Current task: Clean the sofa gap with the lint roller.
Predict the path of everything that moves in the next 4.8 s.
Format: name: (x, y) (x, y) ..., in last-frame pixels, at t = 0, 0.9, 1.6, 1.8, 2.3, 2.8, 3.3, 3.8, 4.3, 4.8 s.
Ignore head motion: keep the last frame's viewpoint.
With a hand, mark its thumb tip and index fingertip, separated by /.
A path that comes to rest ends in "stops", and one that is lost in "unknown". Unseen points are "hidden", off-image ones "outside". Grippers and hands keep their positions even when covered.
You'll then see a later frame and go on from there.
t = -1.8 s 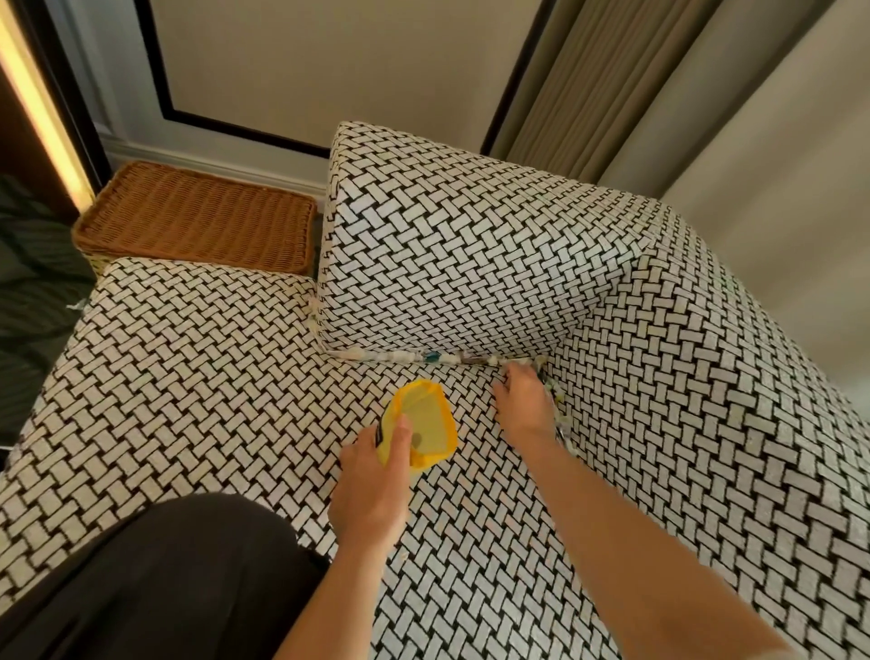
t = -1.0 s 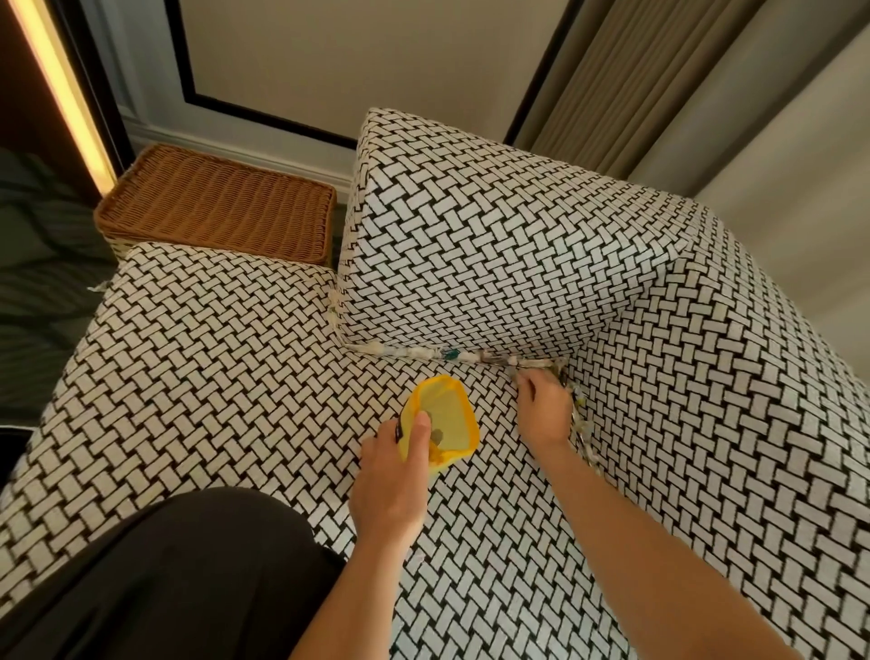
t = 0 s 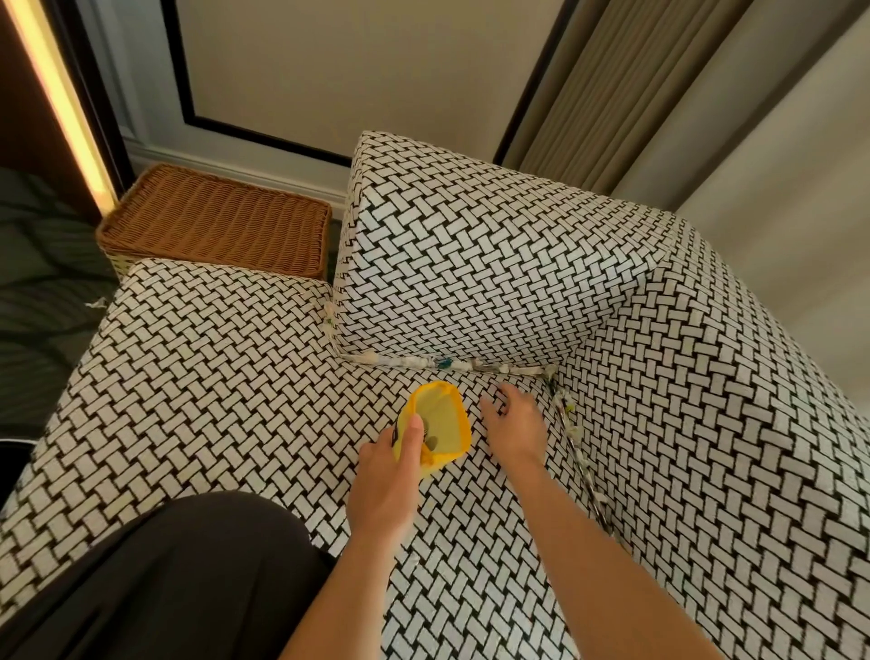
silver coin: hidden hidden hidden hidden hidden hidden hidden (484, 363) (499, 410) hidden
left hand: (410, 416)/(405, 431) (412, 418)/(401, 427) (416, 417)/(402, 422) (417, 418)/(405, 423) (412, 413)/(407, 424) (421, 413)/(415, 421) (423, 412)/(415, 422) (417, 414)/(417, 428) (430, 420)/(431, 447) (441, 427)/(430, 441)
right hand: (485, 395)/(502, 381) (480, 367)/(501, 376) (470, 362)/(493, 374) (480, 366)/(493, 372) (495, 366)/(494, 380) (480, 364)/(496, 375) (483, 369)/(487, 376) (485, 362)/(484, 377) (504, 410)/(495, 433) (514, 424)/(511, 416)

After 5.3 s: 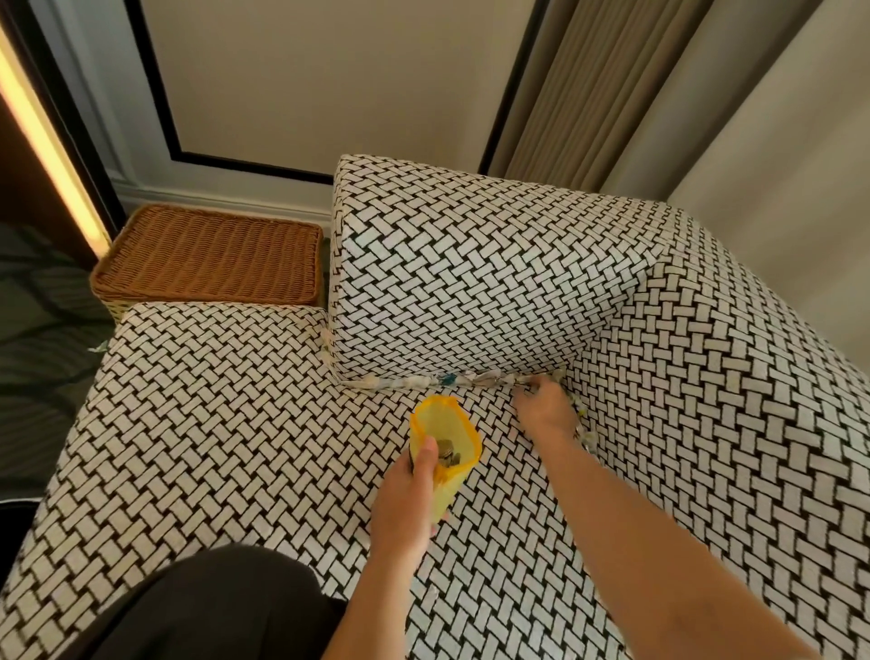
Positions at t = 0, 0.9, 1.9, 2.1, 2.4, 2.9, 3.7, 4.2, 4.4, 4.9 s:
left hand: (425, 438)/(442, 460) (429, 432)/(448, 449) (429, 432)/(449, 450) (432, 434)/(450, 451) (431, 437)/(451, 455) (437, 432)/(455, 452) (445, 431)/(460, 448) (440, 430)/(457, 445) stops
right hand: (516, 385)/(530, 384) (497, 419)/(489, 440) (526, 382)/(549, 387) (526, 379)/(543, 385) (529, 378)/(539, 386) (519, 415)/(509, 432) (536, 411)/(535, 398) (546, 393)/(550, 387) (548, 394)/(547, 398) (556, 394)/(554, 388)

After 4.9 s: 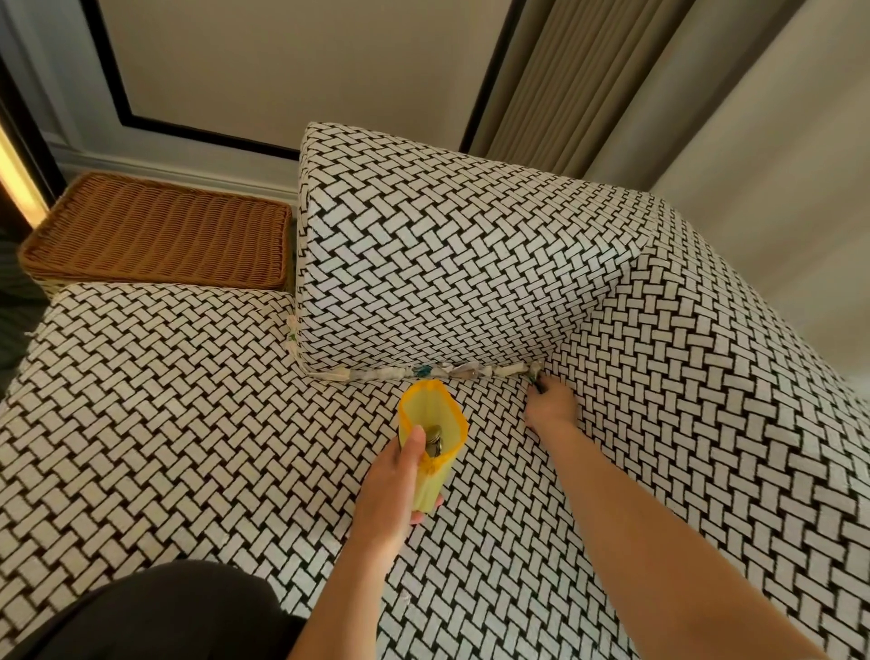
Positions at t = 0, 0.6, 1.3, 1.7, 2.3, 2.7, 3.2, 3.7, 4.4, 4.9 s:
yellow coin pouch: (432, 437) (432, 436) (429, 448) (436, 526) (457, 532) (455, 509) (455, 494) stops
silver coin: hidden hidden (518, 425) (510, 519) hidden hidden hidden hidden hidden hidden
left hand: (419, 422)/(436, 436) (416, 422)/(436, 438) (412, 444)/(437, 455) (426, 522)/(441, 520) (441, 533)/(436, 507) (441, 518)/(432, 479) (439, 503)/(431, 469) (444, 506)/(442, 467) (442, 507)/(443, 471) (443, 490)/(440, 468)
right hand: (533, 387)/(531, 381) (534, 401)/(526, 405) (516, 425)/(503, 439) (513, 519)/(504, 542) (533, 514)/(517, 495) (553, 444)/(556, 434) (559, 425)/(559, 430) (529, 450)/(518, 449) (544, 440)/(539, 405) (555, 432)/(543, 423)

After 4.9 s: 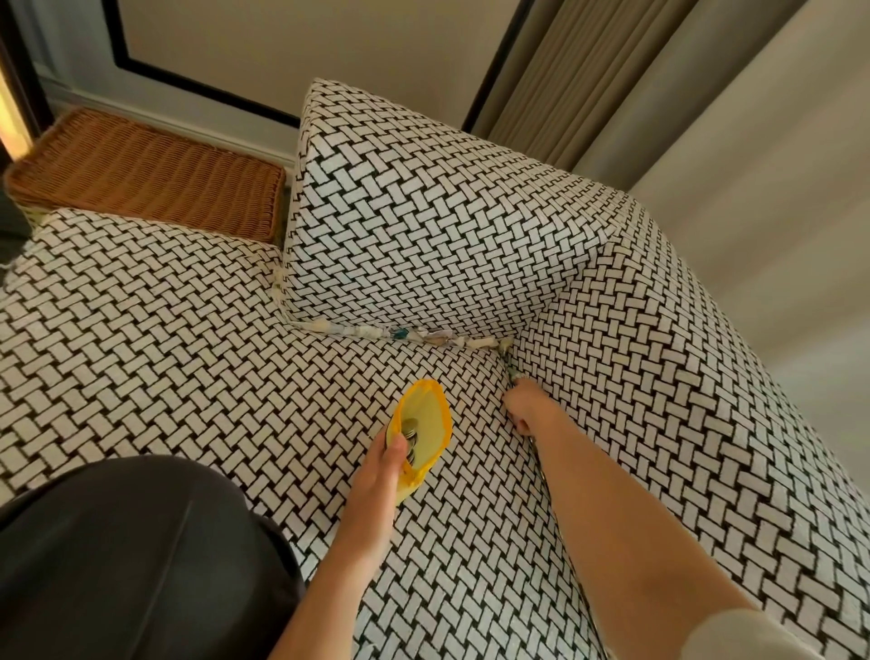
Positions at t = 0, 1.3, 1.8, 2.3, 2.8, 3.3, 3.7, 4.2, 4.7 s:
yellow coin pouch: (420, 435) (422, 437) (427, 456) (421, 451) (420, 445) (422, 447) (431, 472) (433, 489) (429, 482)
silver coin: hidden hidden hidden hidden hidden (522, 411) (487, 455) hidden hidden
left hand: (406, 424)/(406, 415) (408, 439)/(413, 422) (411, 447)/(419, 437) (406, 450)/(414, 436) (405, 447)/(418, 434) (409, 448)/(422, 436) (419, 469)/(424, 461) (414, 489)/(416, 477) (412, 479)/(411, 467)
right hand: (516, 402)/(506, 395) (481, 423)/(463, 441) (467, 431)/(457, 433) (514, 419)/(520, 411) (525, 417)/(523, 423) (517, 421)/(506, 423) (495, 460)/(474, 476) (518, 483)/(515, 473) (536, 453)/(541, 456)

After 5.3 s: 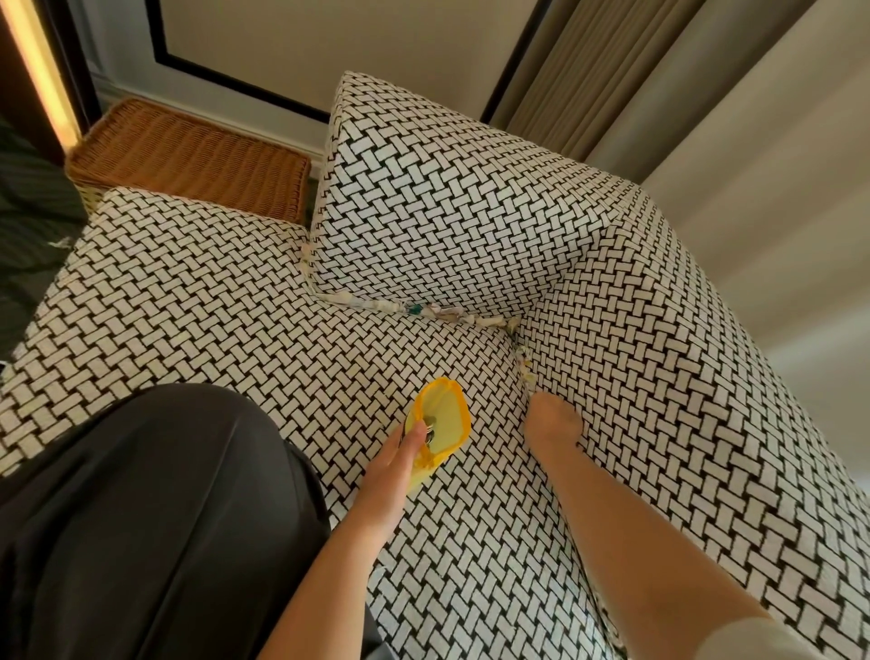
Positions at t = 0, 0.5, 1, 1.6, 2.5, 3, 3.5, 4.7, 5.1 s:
yellow coin pouch: (439, 426) (446, 433) (459, 458) (455, 449) (456, 452) (471, 487) stops
left hand: (426, 422)/(424, 417) (437, 428)/(437, 422) (460, 452)/(449, 437) (444, 444)/(442, 434) (448, 447)/(447, 441) (476, 482)/(461, 466) (470, 483)/(462, 468) (467, 482)/(461, 467) (464, 480)/(458, 463)
right hand: (541, 415)/(539, 414) (515, 387)/(508, 408) (491, 433)/(477, 451) (551, 454)/(553, 460) (529, 428)/(525, 456) (523, 478)/(509, 505) (579, 536)/(569, 536) (513, 466)/(498, 487) (562, 505)/(561, 509)

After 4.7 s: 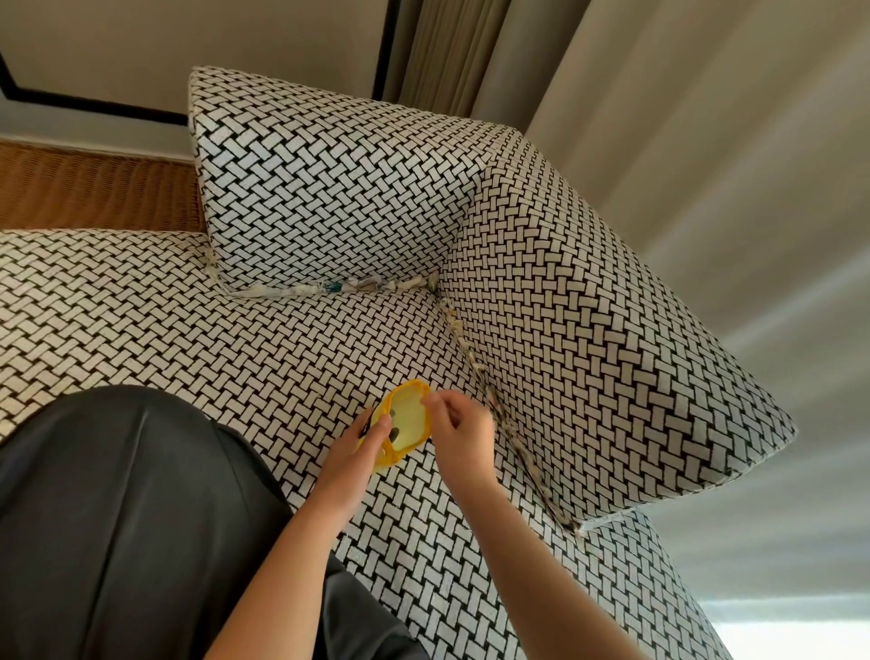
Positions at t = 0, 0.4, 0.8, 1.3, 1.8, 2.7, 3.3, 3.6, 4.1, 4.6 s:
yellow coin pouch: (402, 422) (403, 422) (404, 421) (415, 443) (419, 467) (418, 470) stops
left hand: (393, 417)/(397, 411) (389, 415)/(393, 409) (394, 413)/(390, 408) (410, 429)/(407, 437) (413, 463)/(402, 451) (404, 464)/(397, 455) (407, 457)/(399, 452) (411, 465)/(401, 454) (407, 463)/(402, 464) (403, 465)/(405, 463)
right hand: (433, 394)/(422, 414) (498, 424)/(501, 428) (500, 418)/(499, 430) (464, 443)/(449, 457) (479, 454)/(469, 466) (523, 461)/(521, 456) (474, 426)/(466, 443) (473, 453)/(463, 476) (538, 488)/(535, 480) (534, 474)/(532, 487)

